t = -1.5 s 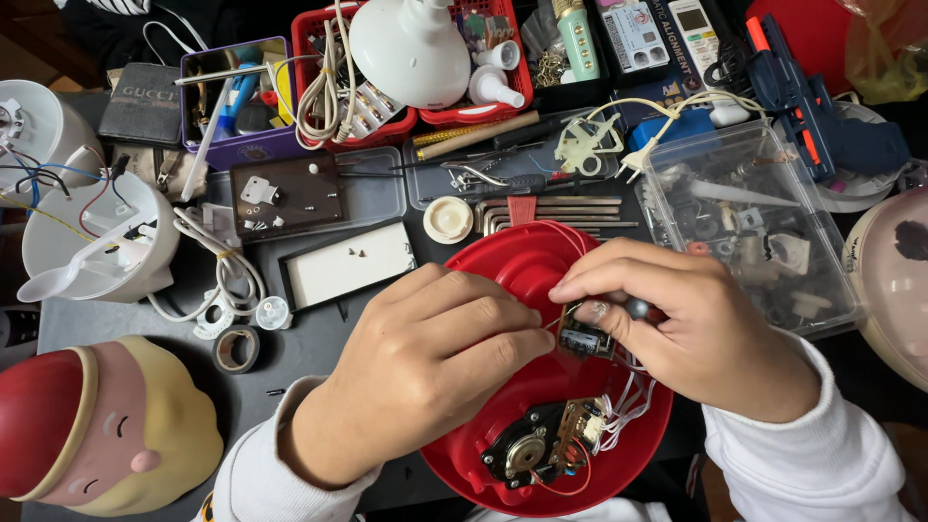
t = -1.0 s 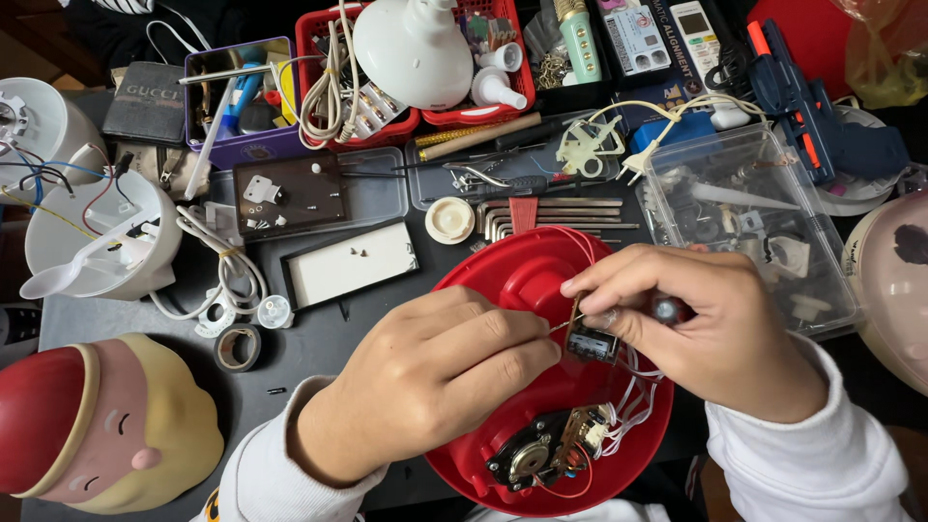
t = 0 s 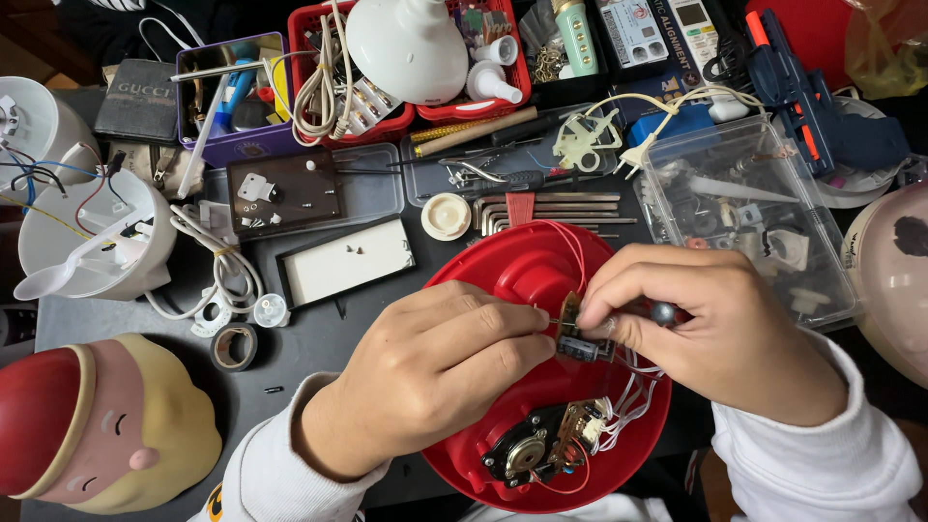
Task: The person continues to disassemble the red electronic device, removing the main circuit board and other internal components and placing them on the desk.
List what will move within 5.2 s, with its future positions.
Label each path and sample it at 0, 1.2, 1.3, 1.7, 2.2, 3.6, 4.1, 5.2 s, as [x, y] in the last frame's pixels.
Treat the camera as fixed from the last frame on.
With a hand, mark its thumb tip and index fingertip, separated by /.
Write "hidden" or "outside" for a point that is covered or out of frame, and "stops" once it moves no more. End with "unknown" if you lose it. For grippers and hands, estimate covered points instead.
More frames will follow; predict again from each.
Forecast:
main circuit board with capacitor: [584, 334] [589, 321] [583, 321] [578, 321] [585, 327] [575, 317] [576, 316] [579, 305]
small tan circuit strip: hidden hidden hidden hidden hidden [548, 308] [546, 312] [509, 292]
narrow green circuit strip: hidden [592, 294] [583, 302] [577, 311] [580, 302] [564, 317] [555, 311] [558, 319]
red screwdriver with black cap: [664, 313] [672, 312] [664, 321] [661, 317] [664, 319] [673, 360] [670, 362] [682, 371]
left hand: [533, 347]/[544, 341] [516, 320]/[540, 319] [511, 313]/[541, 311] [511, 306]/[541, 307] [514, 318]/[544, 311] [506, 370]/[536, 354] [525, 360]/[532, 359] [509, 300]/[498, 289]
right hand: [580, 326]/[587, 328] [630, 297]/[633, 293] [625, 306]/[621, 298] [616, 307]/[614, 301] [615, 297]/[619, 288] [602, 351]/[597, 339] [584, 343]/[571, 329] [587, 361]/[584, 346]

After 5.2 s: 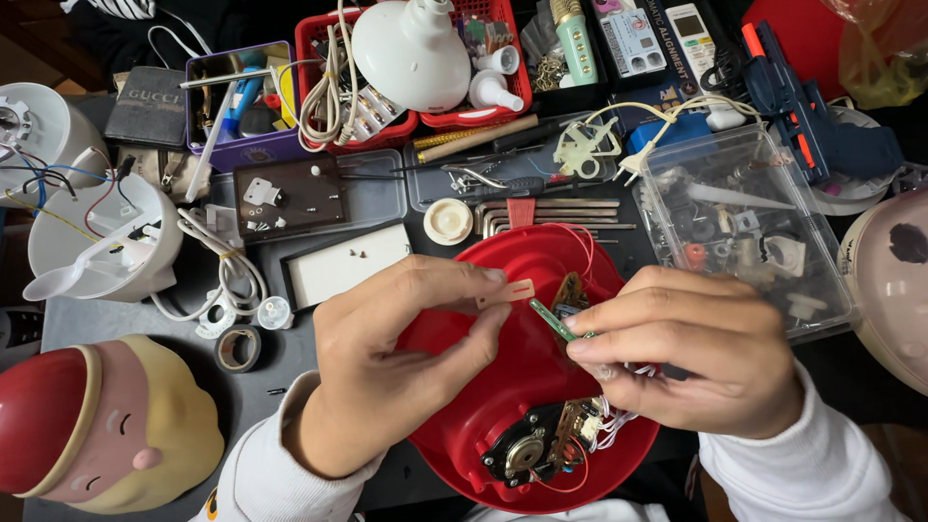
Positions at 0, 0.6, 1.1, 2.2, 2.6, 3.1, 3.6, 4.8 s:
main circuit board with capacitor: [574, 307] [574, 320] [573, 318] [575, 315] [583, 334] [582, 333] [578, 328] [563, 330]
small tan circuit strip: [506, 293] [530, 300] [535, 303] [556, 337] [567, 338] [577, 309] [607, 312] [596, 343]
narrow green circuit strip: [554, 320] [553, 314] [555, 313] [552, 301] [570, 288] [566, 284] [587, 289] [567, 317]
red screwdriver with black cap: [674, 371] [672, 354] [668, 351] [660, 347] [677, 337] [687, 310] [700, 297] [681, 324]
left hand: [506, 301]/[495, 290] [515, 307]/[508, 302] [511, 327]/[521, 329] [539, 376]/[546, 364] [561, 363]/[536, 331] [551, 326]/[565, 295] [551, 324]/[540, 315] [533, 337]/[531, 302]
right hand: [582, 361]/[580, 347] [579, 340]/[576, 337] [582, 341]/[580, 342] [561, 348]/[570, 325] [579, 327]/[579, 320] [597, 310]/[594, 297] [627, 302]/[618, 297] [603, 330]/[598, 334]

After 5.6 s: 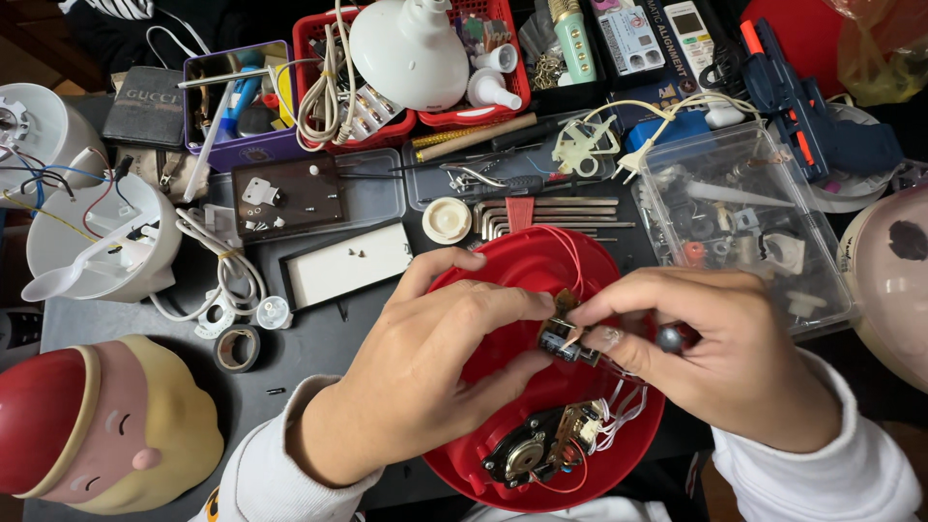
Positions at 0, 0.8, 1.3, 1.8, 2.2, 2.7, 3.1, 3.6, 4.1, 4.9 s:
main circuit board with capacitor: [568, 334] [578, 333] [570, 337] [558, 338] [541, 330] [545, 332] stops
small tan circuit strip: [576, 332] [570, 314] [564, 318] [554, 328] [522, 325] [527, 325] [529, 332] [530, 331] [521, 330] [531, 327]
red screwdriver with black cap: [671, 338] [668, 324] [660, 330] [644, 337] [619, 350] [614, 341] stops
left hand: [545, 353]/[537, 312] [508, 319]/[542, 281] [527, 317]/[559, 289] [477, 316]/[497, 310] [499, 320]/[499, 319] [518, 318]/[496, 319] [525, 339]/[510, 327] [517, 333]/[517, 325] [520, 325]/[505, 324] [523, 333]/[521, 322]
right hand: [588, 335]/[581, 316] [583, 315]/[590, 300] [578, 323]/[589, 318] [572, 332]/[578, 325] [548, 338]/[554, 330] [556, 321]/[561, 326] [556, 326]/[565, 327] [551, 324]/[563, 325] [545, 327]/[559, 328] [546, 334]/[550, 326]

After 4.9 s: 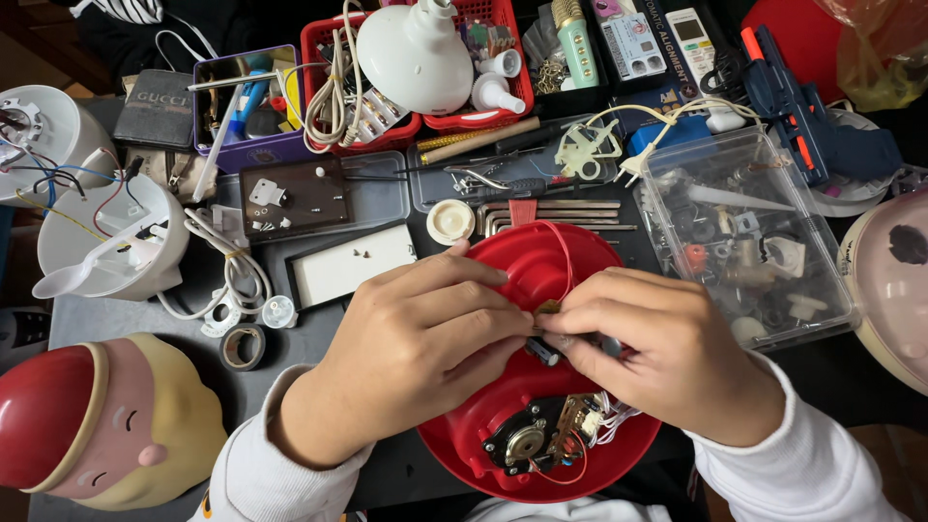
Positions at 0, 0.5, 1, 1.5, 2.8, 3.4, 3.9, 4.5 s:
red round device base: [538, 362] [530, 364] [520, 353] [509, 357] [514, 362] stops
main circuit board with capacitor: [547, 336] [547, 346] [538, 309] [525, 304] [541, 316] stops
small tan circuit strip: [534, 326] [525, 332] [500, 267] [483, 261] [498, 275] [495, 283] stops
red screwdriver with black cap: [610, 345] [597, 337] [577, 266] [550, 254] [552, 247] hidden hidden [543, 253]
left hand: [526, 332]/[524, 321] [507, 338]/[507, 314] [474, 277]/[467, 268] [467, 268]/[458, 269] [485, 277]/[478, 263] [477, 282]/[482, 274] [479, 282]/[490, 293] [474, 279]/[485, 293]
right hand: [548, 333]/[552, 326] [541, 330]/[541, 320] [512, 271]/[513, 262] [499, 265]/[508, 261] [506, 275]/[525, 280] [502, 278]/[525, 297] [497, 282]/[528, 298] [494, 281]/[518, 288]

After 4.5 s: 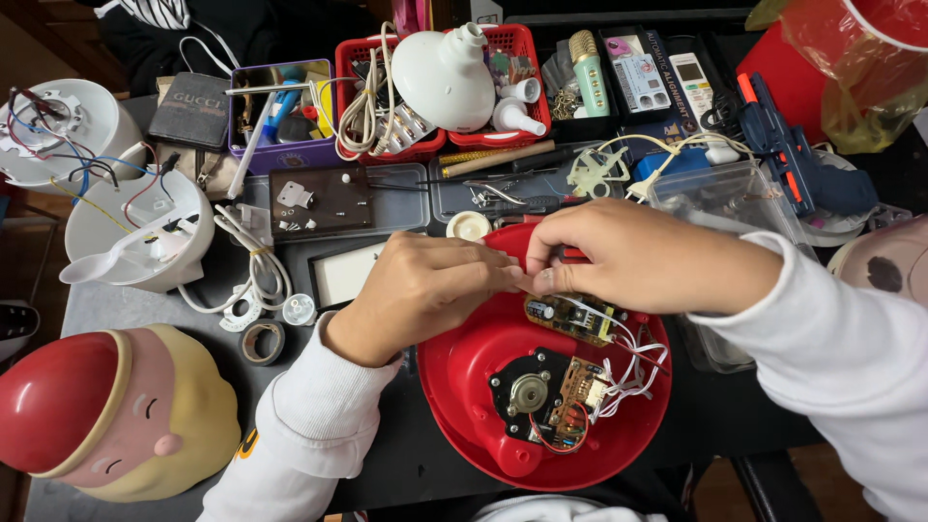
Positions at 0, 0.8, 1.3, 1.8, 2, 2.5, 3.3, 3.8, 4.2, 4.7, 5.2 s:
red round device base: [544, 357] [544, 356] [543, 354] [543, 354] [546, 351] [556, 335] [553, 339] [555, 340] [557, 339] [559, 339] [516, 337]
main circuit board with capacitor: [570, 315] [570, 315] [571, 303] [566, 300] [562, 294] [553, 287] [548, 290] [553, 288] [559, 295] [566, 289] [566, 289]
small tan circuit strip: [525, 284] [525, 282] [531, 281] [529, 277] [523, 272] [510, 282] [503, 292] [509, 287] [519, 288] [550, 256] [597, 233]
red screwdriver with black cap: [573, 257] [593, 267] hidden hidden hidden hidden hidden hidden hidden [651, 243] [678, 244]
left hand: [511, 276]/[522, 289] [509, 277]/[518, 287] [507, 280]/[520, 277] [505, 279]/[520, 275] [505, 273]/[499, 276] [494, 289]/[488, 288] [496, 307]/[485, 297] [500, 300]/[492, 292] [499, 297]/[495, 279] [503, 303]/[497, 286] [447, 269]/[464, 267]
right hand: [528, 280]/[546, 288] [532, 278]/[540, 281] [569, 321]/[565, 287] [546, 310]/[550, 282] [551, 304]/[545, 275] [558, 294]/[525, 280] [539, 297]/[512, 290] [539, 303]/[511, 278] [544, 287]/[521, 274] [583, 260]/[580, 246] [625, 247]/[631, 235]

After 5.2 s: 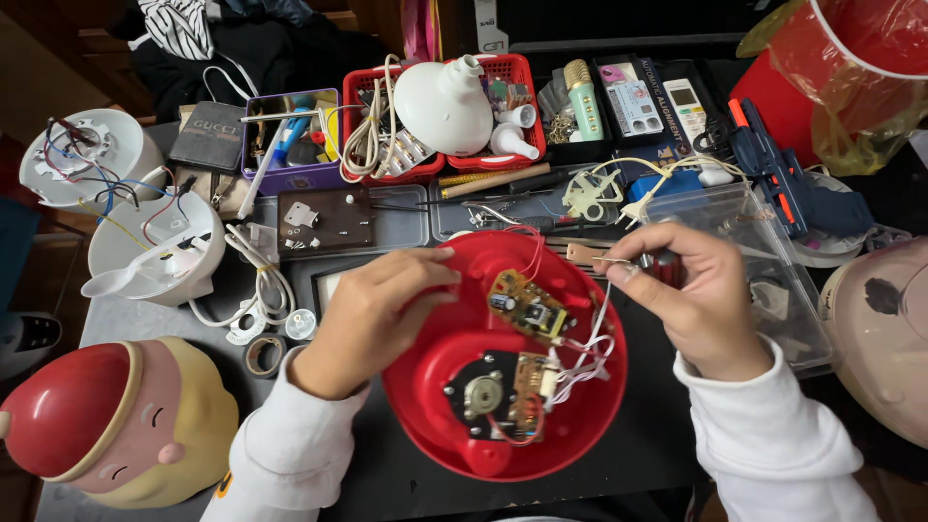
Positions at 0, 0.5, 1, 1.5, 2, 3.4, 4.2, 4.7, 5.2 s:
main circuit board with capacitor: [529, 307] [529, 307] [529, 307] [552, 316] [544, 317] [564, 315] stops
small tan circuit strip: [584, 255] [570, 269] [569, 274] [568, 283] [569, 292] hidden hidden hidden hidden
narrow green circuit strip: [616, 261] [600, 275] [598, 279] [599, 285] [598, 292] hidden [590, 302] [583, 296] [574, 298]
red screwdriver with black cap: [661, 267] [646, 287] [646, 290] [648, 295] [649, 302] hidden [657, 347] [663, 338] [661, 334]
left hand: [439, 289]/[455, 287] [454, 288]/[458, 281] [502, 331]/[540, 283] [510, 326]/[530, 293] [506, 330]/[524, 302] [545, 317]/[541, 335] [499, 264]/[500, 234] [450, 253]/[446, 238] [424, 266]/[429, 258]
right hand: [611, 269]/[616, 258] [590, 281]/[593, 269] [594, 287]/[596, 279] [597, 292]/[594, 284] [597, 297]/[592, 290] [582, 332]/[606, 357] [612, 316]/[619, 324] [616, 312]/[600, 308] [609, 310]/[593, 305]

